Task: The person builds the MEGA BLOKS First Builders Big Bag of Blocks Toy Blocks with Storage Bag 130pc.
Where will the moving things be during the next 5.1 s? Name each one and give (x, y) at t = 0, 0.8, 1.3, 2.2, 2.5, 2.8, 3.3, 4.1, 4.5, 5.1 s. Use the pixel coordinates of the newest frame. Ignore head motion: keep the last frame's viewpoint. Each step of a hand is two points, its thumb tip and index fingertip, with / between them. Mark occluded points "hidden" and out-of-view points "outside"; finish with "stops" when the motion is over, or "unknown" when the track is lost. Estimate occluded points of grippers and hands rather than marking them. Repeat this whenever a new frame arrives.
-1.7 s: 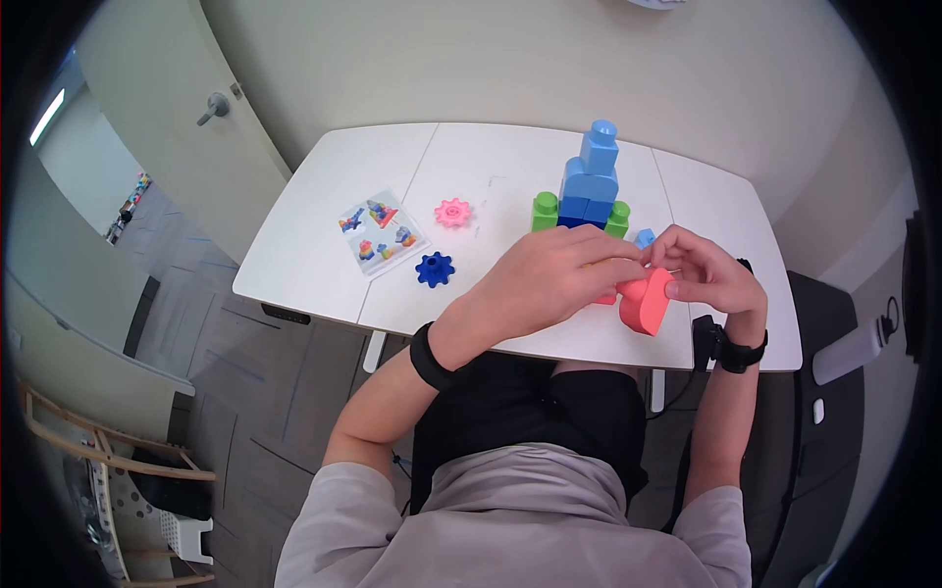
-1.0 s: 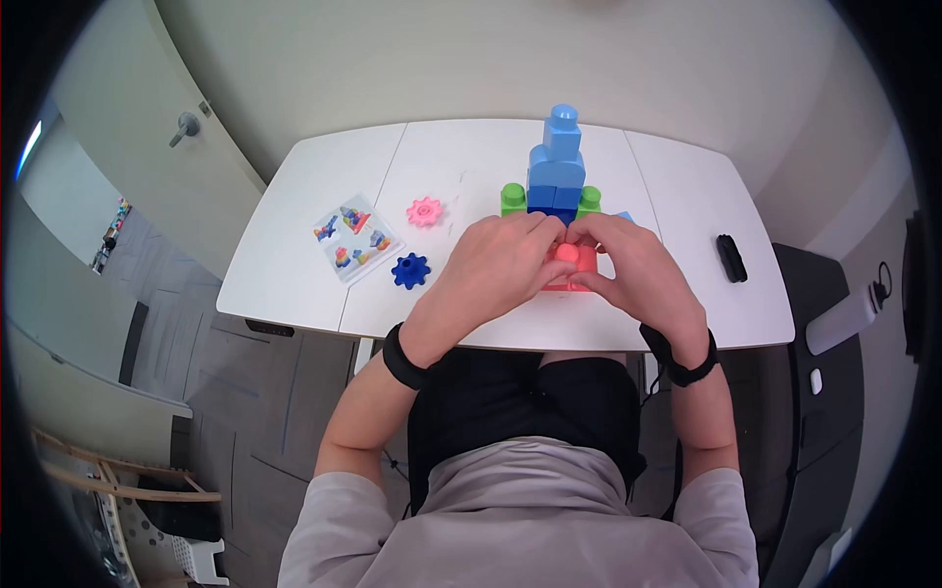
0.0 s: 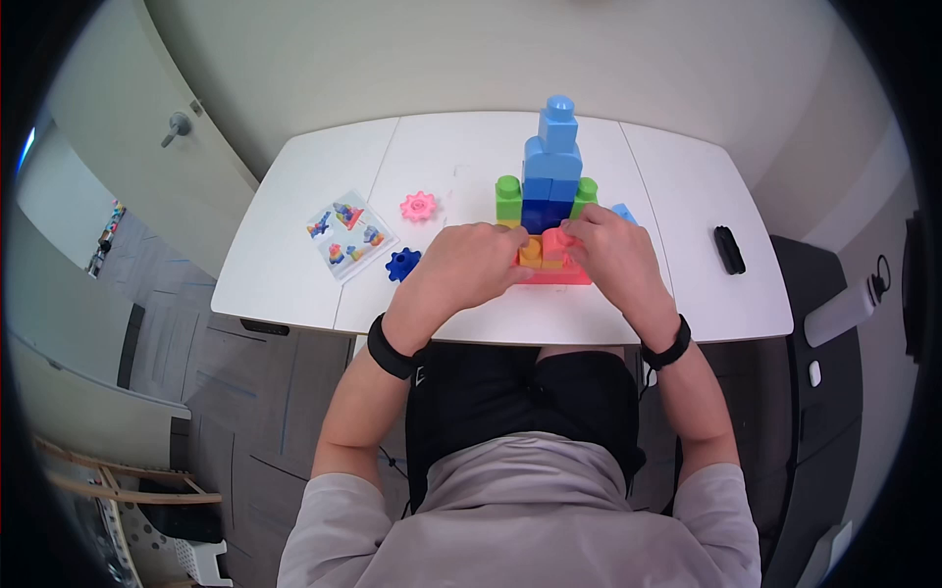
light blue block with axle peg: (623, 213) (620, 222) (622, 217) (548, 204) (526, 238) (531, 244) (532, 247) (518, 221) stops
dark blue gear: (402, 265) (402, 265) (402, 265) (402, 265) (402, 265) (402, 265) (402, 265) (406, 264) (434, 235) (471, 261)
left hand: (521, 270)/(514, 246) (505, 249)/(493, 222) (531, 277)/(526, 252) (538, 217)/(529, 187) (515, 238)/(518, 215) (525, 242)/(523, 221) (525, 234)/(524, 225) (400, 264)/(395, 248) (427, 244)/(417, 225) (473, 287)/(469, 254)
right hand: (574, 242)/(571, 229) (622, 226)/(622, 200) (630, 223)/(631, 203) (568, 247)/(577, 207) (583, 260)/(585, 228) (582, 262)/(580, 228) (579, 263)/(574, 227) (571, 255)/(560, 227) (564, 244)/(557, 214) (553, 235)/(580, 174)

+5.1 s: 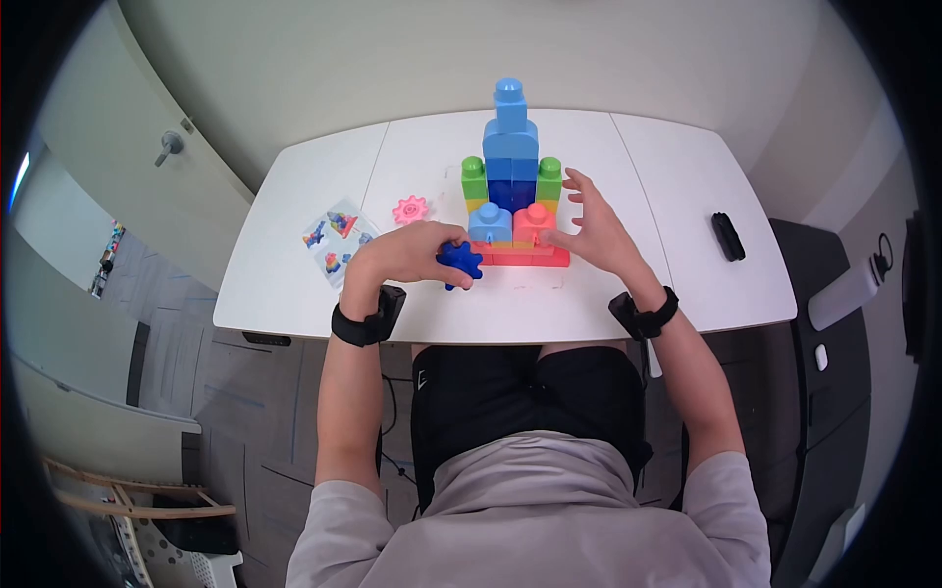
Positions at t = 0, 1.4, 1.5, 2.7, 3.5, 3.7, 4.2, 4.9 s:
coral pink block with axle peg: (534, 225) (534, 225) (534, 225) (534, 225) (534, 225) (534, 225) (534, 225) (549, 191)
light blue block with axle peg: (490, 223) (490, 223) (490, 223) (490, 223) (490, 223) (490, 223) (490, 223) (511, 205)
dark blue gear: (459, 263) (492, 235) (492, 234) (505, 224) (505, 224) (505, 224) (505, 224) (521, 221)
light pink gear: (411, 210) (411, 210) (411, 210) (410, 212) (544, 207) (544, 214) (551, 237) (561, 214)
left hand: (464, 288)/(459, 256) (481, 251)/(491, 218) (483, 250)/(491, 218) (414, 225)/(410, 198) (535, 226)/(535, 191) (535, 230)/(537, 190) (503, 217)/(472, 148) (527, 224)/(496, 176)
right hand: (542, 231)/(567, 168) (537, 234)/(551, 189) (538, 234)/(551, 189) (550, 226)/(565, 172) (542, 228)/(550, 188) (540, 232)/(546, 194) (558, 251)/(548, 220) (572, 224)/(567, 191)

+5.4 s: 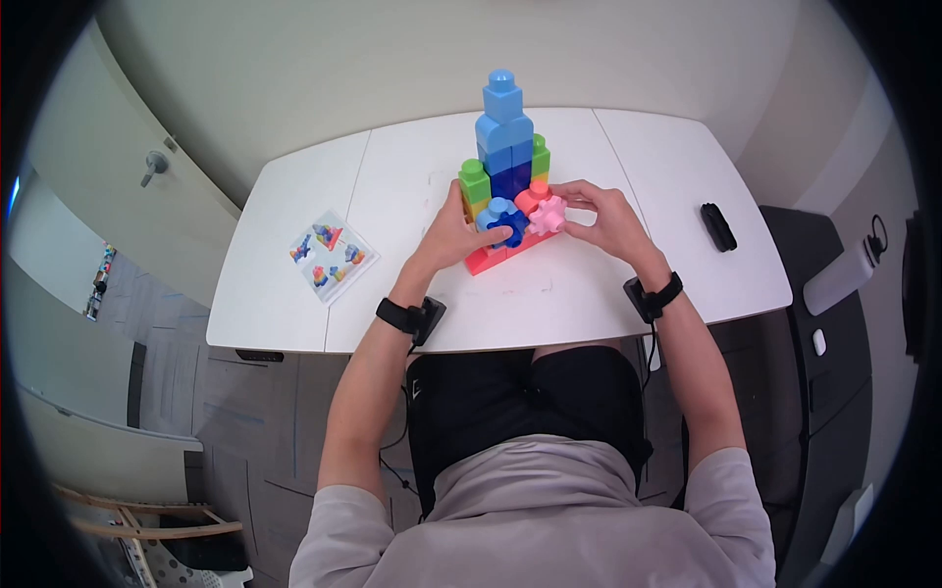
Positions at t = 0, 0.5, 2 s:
dark blue gear: (508, 228) (503, 230) (487, 240)
light pink gear: (548, 216) (545, 218) (536, 235)
small black remote-like device: (717, 226) (717, 226) (708, 198)
left hand: (512, 228)/(484, 180) (509, 233)/(480, 175) (450, 195)/(431, 135)
right hand: (562, 220)/(556, 187) (554, 226)/(553, 196) (712, 218)/(722, 185)

